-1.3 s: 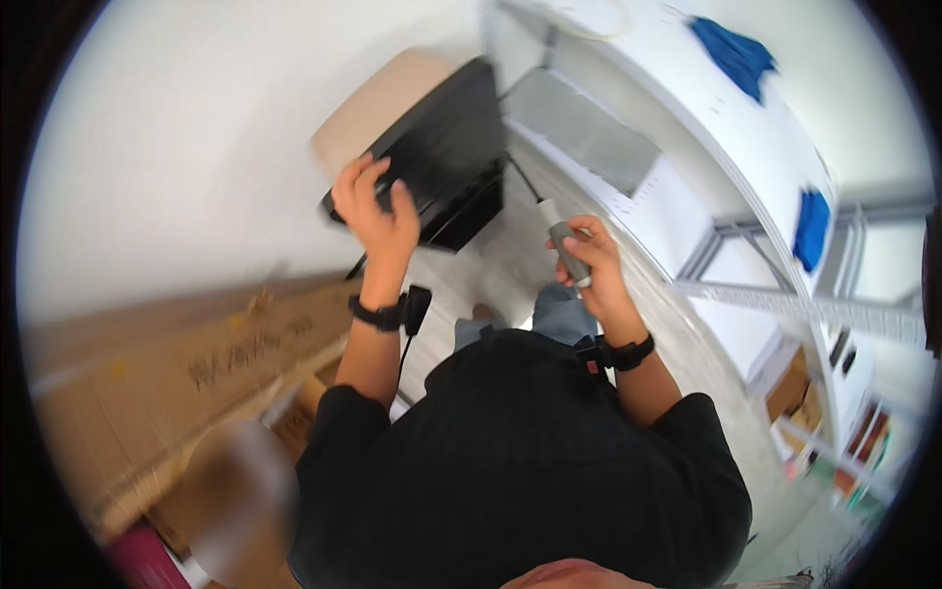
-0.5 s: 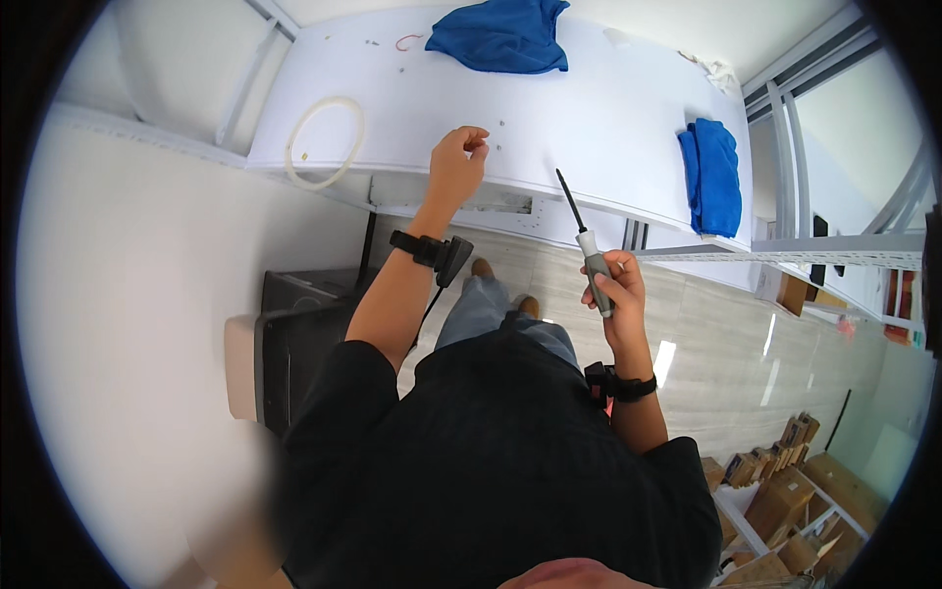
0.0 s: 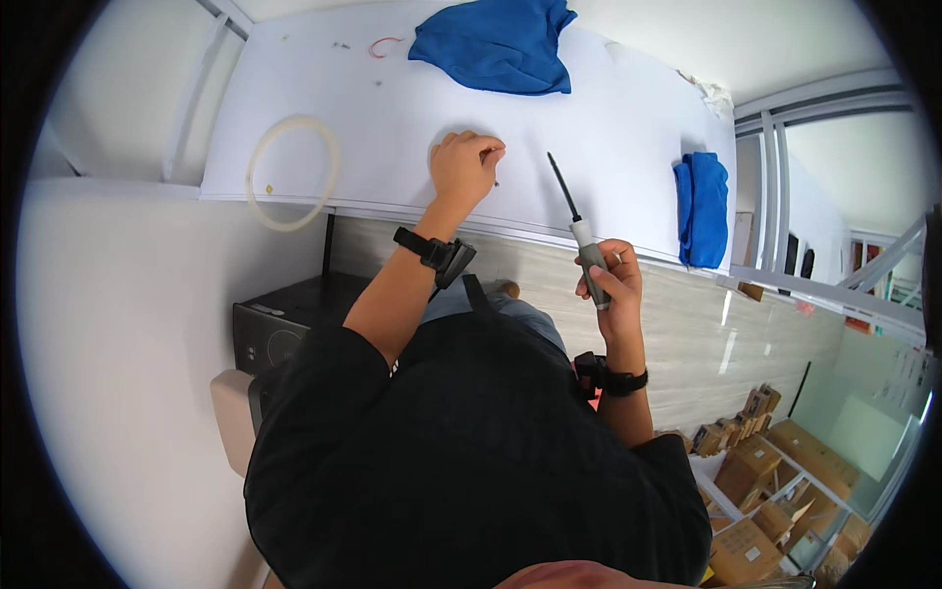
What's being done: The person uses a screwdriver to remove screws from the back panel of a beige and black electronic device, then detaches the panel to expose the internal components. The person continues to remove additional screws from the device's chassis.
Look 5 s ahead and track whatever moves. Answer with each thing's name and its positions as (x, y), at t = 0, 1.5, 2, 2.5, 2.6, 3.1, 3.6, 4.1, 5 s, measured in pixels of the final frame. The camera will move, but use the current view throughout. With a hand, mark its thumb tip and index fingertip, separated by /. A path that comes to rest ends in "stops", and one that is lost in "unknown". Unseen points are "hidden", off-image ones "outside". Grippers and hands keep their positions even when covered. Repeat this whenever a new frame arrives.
gray-handled screwdriver: (581, 233) (388, 454) (378, 454) (365, 458) (365, 460) (359, 460) stops
small screw: (502, 149) (352, 445) (330, 454) hidden hidden hidden hidden hidden hidden
left hand: (499, 151)/(499, 146) (349, 442)/(351, 440) (331, 450)/(336, 448) (321, 444)/(306, 440) stops
right hand: (594, 267)/(599, 246) (410, 458)/(396, 449) (390, 461)/(386, 449) (379, 467)/(374, 457) (378, 468)/(374, 458) (373, 471)/(370, 456) (367, 467)/(374, 461) (366, 467)/(371, 454) (363, 469)/(368, 454)

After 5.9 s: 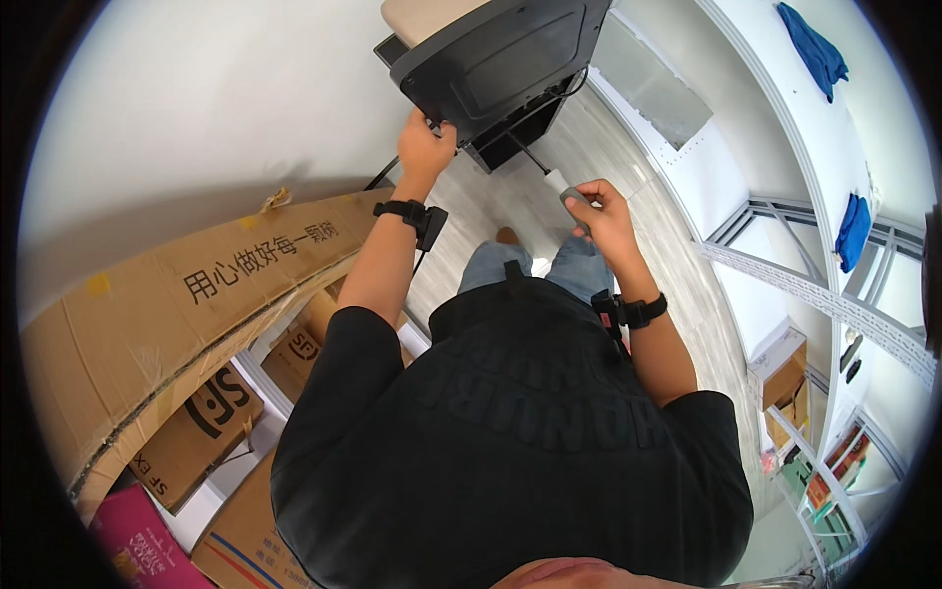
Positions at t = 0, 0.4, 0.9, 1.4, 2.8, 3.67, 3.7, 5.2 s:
gray-handled screwdriver: (556, 181) (610, 169) (762, 171) (798, 191) (617, 187) (506, 191) stops
small screw: hidden hidden (806, 94) (802, 94) (555, 166) (466, 144) (466, 145) hidden
left hand: (444, 122)/(433, 110) (461, 147)/(442, 151) (704, 107)/(701, 104) (781, 97)/(783, 93) (535, 161)/(541, 163) (466, 149)/(472, 149) (466, 148)/(472, 149) (458, 150)/(447, 137)
right hand: (568, 198)/(574, 192) (623, 191)/(624, 183) (764, 198)/(763, 187) (797, 210)/(799, 202) (638, 205)/(633, 184) (514, 205)/(516, 203) (514, 204)/(516, 202) (522, 196)/(523, 197)

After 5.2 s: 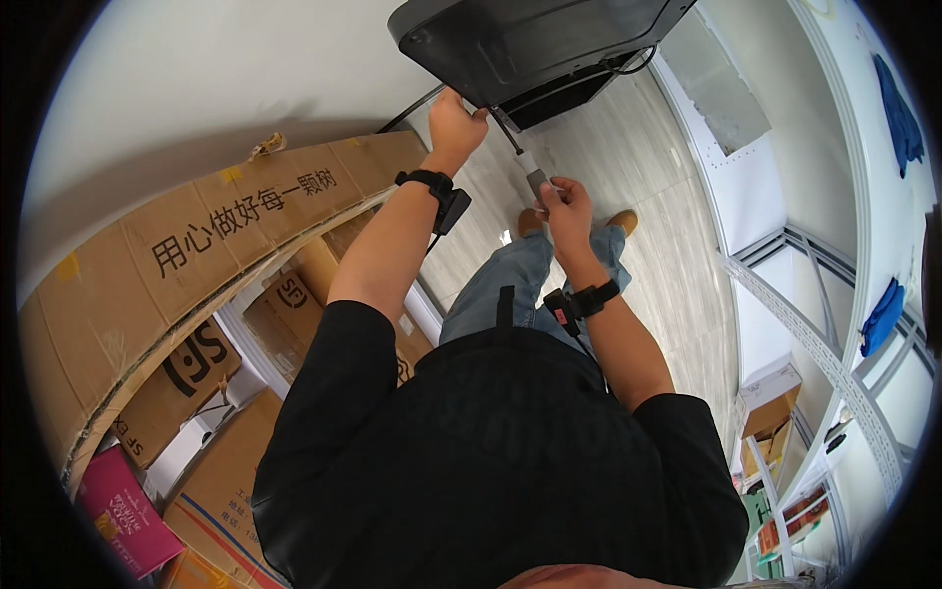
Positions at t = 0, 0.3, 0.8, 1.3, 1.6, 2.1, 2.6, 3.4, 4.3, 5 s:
gray-handled screwdriver: (527, 162) (526, 163) (529, 162) (531, 158) (530, 155) (521, 158) (561, 189) (711, 182) (670, 123) (684, 127)
left hand: (482, 111)/(471, 94) (481, 112)/(472, 94) (482, 112)/(472, 94) (482, 112)/(472, 94) (480, 109)/(470, 90) (478, 109)/(468, 87) (479, 106)/(466, 84) (558, 156)/(549, 144) (678, 130)/(673, 130) (696, 131)/(693, 134)
right hand: (548, 180)/(549, 179) (553, 181)/(546, 183) (551, 181)/(555, 182) (563, 175)/(555, 182) (558, 174)/(553, 179) (543, 166)/(533, 176) (580, 200)/(573, 204) (711, 196)/(699, 195) (739, 148)/(738, 147) (753, 154)/(755, 158)

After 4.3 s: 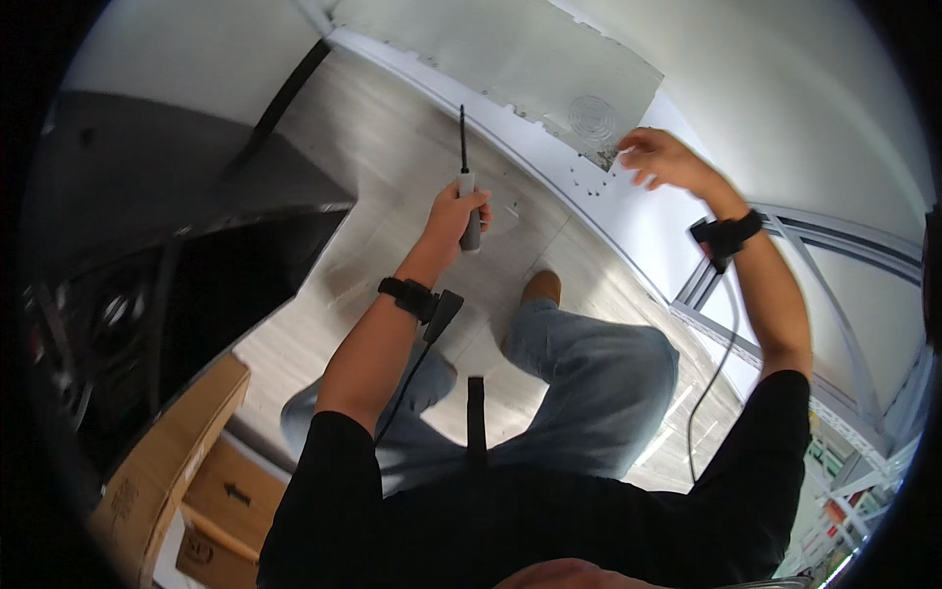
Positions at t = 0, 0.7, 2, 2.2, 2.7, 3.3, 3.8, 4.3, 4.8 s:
gray-handled screwdriver: (467, 184) (510, 163) (540, 127) (549, 130) (578, 150) (521, 144) (346, 96) (288, 187) (287, 398)
vented sheet-metal panel: (500, 53) (500, 53) (528, 59) (527, 66) (517, 92) (478, 94) (460, 94) (377, 137) (319, 334)
small screw: hidden (649, 127) (642, 167) (629, 171) hidden hidden hidden hidden hidden
left hand: (486, 189)/(479, 194) (534, 158)/(534, 164) (563, 122)/(562, 128) (572, 125)/(573, 131) (605, 147)/(610, 155) (547, 157)/(558, 148) (376, 89)/(390, 80) (300, 169)/(268, 144) (282, 379)/(287, 381)
right hand: (624, 158)/(621, 152) (650, 131)/(654, 133) (644, 166)/(642, 168) (634, 176)/(629, 171) (644, 161)/(637, 158) (681, 112)/(680, 97) (707, 31)/(683, 19) (647, 6)/outside (490, 66)/(403, 78)

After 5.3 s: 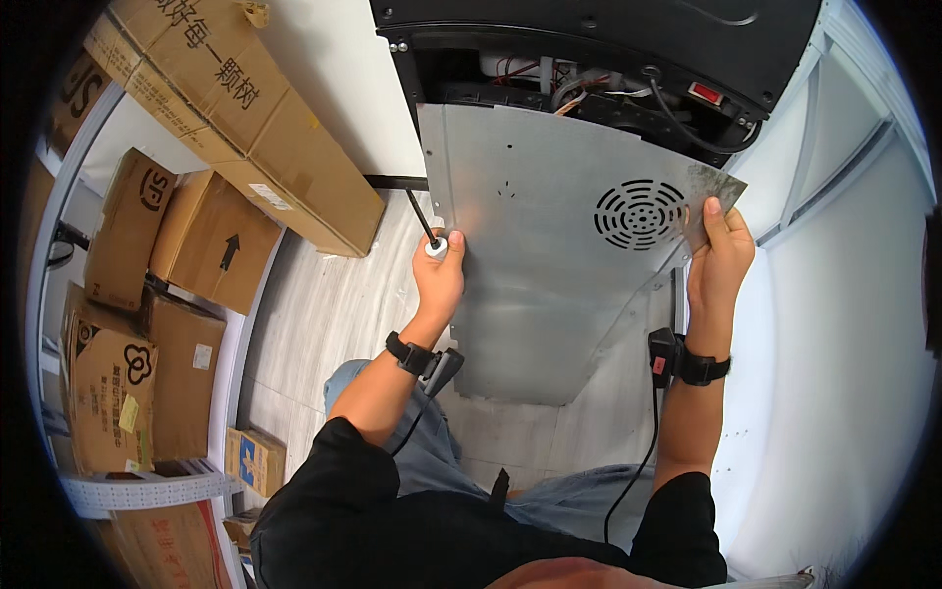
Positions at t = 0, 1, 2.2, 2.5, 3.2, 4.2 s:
gray-handled screwdriver: (436, 247) (437, 220) (429, 215) (427, 215) (438, 221) (648, 348)
vented sheet-metal panel: (542, 247) (554, 237) (549, 224) (547, 227) (556, 230) (532, 242)
left hand: (458, 230)/(457, 239) (463, 205)/(456, 212) (454, 198)/(449, 206) (453, 198)/(449, 206) (462, 206)/(458, 208) (670, 346)/(685, 338)
right hand: (713, 202)/(703, 196) (694, 262)/(709, 237) (728, 226)/(730, 218) (727, 222)/(733, 214) (727, 214)/(734, 212) (627, 405)/(646, 373)

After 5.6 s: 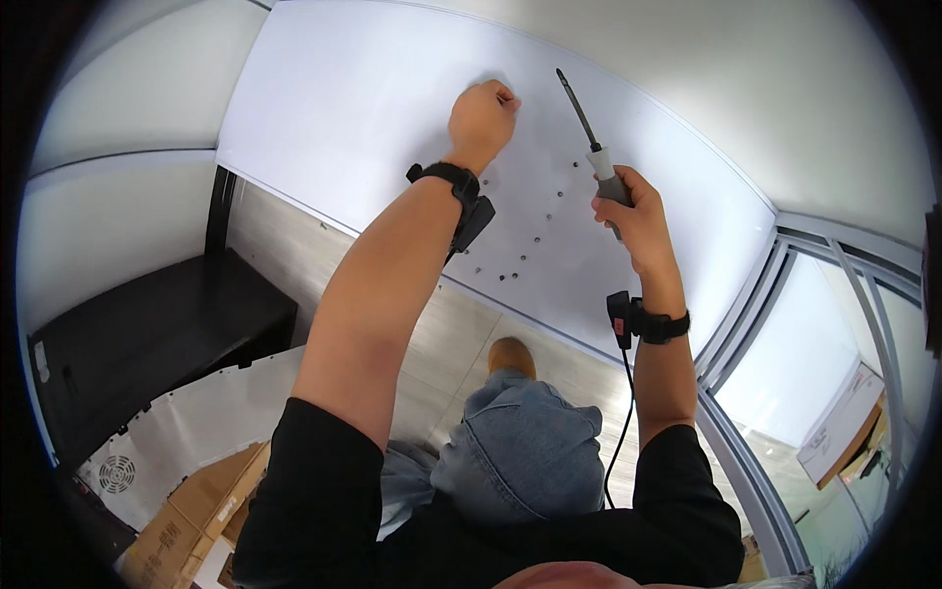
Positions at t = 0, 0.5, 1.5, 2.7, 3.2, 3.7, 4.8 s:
gray-handled screwdriver: (601, 162) (412, 229) (198, 553) (182, 549) (183, 548) (184, 547) (208, 571)
vented sheet-metal panel: (199, 420) (199, 420) (229, 430) (224, 515) (233, 528) (234, 538) (222, 565)
small screw: (517, 102) (287, 319) hidden (235, 517) (193, 554) (173, 551) hidden
left hand: (513, 103)/(506, 103) (291, 322)/(286, 329) (286, 462)/(283, 454) (238, 522)/(234, 514) (195, 559)/(185, 550) (176, 554)/(172, 550) (174, 546)/(166, 547)
right hand: (596, 202)/(596, 179) (445, 283)/(430, 241) (210, 553)/(204, 563) (197, 552)/(189, 552) (196, 551)/(188, 551) (196, 548)/(190, 551) (229, 574)/(216, 576)

